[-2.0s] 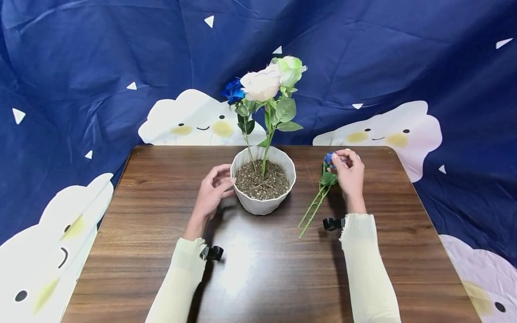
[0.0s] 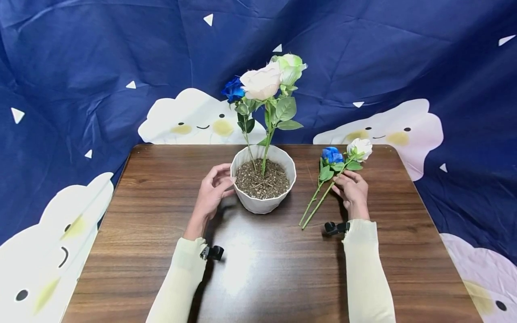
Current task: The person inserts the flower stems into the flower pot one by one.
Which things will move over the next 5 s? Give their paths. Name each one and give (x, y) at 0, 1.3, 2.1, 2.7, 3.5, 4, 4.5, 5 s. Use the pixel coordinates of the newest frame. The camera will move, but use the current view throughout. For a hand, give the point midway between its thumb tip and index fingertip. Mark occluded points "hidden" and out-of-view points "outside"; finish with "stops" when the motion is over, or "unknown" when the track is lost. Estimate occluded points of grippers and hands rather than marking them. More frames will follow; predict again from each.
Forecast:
white rose with green stem: (340, 173) (352, 159) (357, 151) (362, 141) (360, 125) (344, 117) (333, 117) (321, 117)
right hand: (345, 174) (354, 161) (359, 153) (362, 142) (352, 132) (334, 130) (322, 133) (312, 134)

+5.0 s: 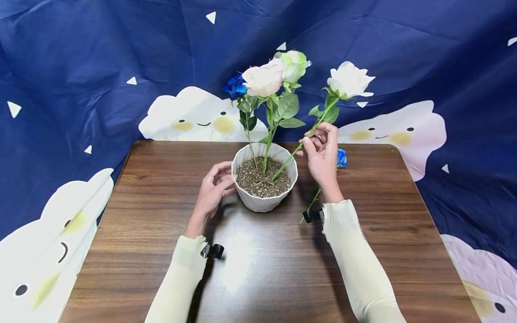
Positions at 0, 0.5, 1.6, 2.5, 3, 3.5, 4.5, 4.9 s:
white rose with green stem: (324, 116) (308, 112) (286, 116) (278, 114) stops
light blue rose with green stem: (318, 192) (318, 192) (318, 192) (318, 192) (318, 192) (318, 192) (326, 180) (327, 180)
right hand: (314, 132) (300, 133) (281, 138) (296, 143) (326, 144) (334, 155) (328, 178) (329, 185)

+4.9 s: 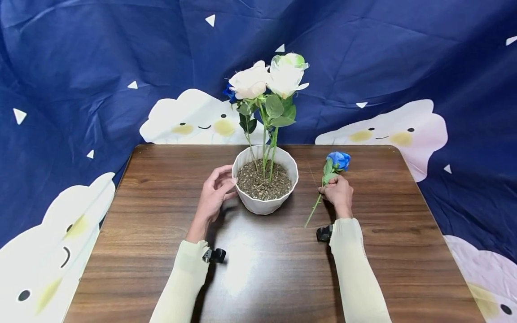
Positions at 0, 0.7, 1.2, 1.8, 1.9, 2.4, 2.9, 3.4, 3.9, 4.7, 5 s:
light blue rose with green stem: (328, 181) (332, 178) (340, 167) (341, 165) (341, 163) (345, 155) (349, 145) (347, 137) (335, 135) (311, 139) (298, 141)
right hand: (330, 187) (334, 181) (343, 170) (346, 164) (347, 163) (348, 155) (350, 146) (348, 139) (336, 139) (310, 141) (298, 144)

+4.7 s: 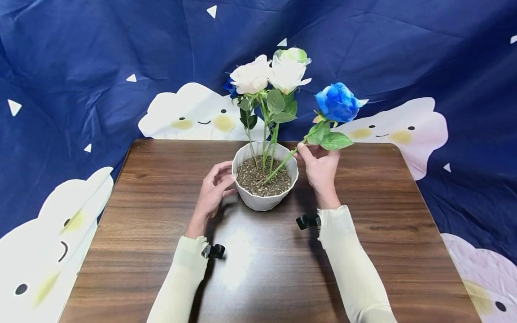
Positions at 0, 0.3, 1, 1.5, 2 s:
light blue rose with green stem: (313, 135) (301, 138) (282, 136) (275, 137) (271, 139)
right hand: (311, 138) (299, 141) (287, 144) (277, 148) (273, 150)

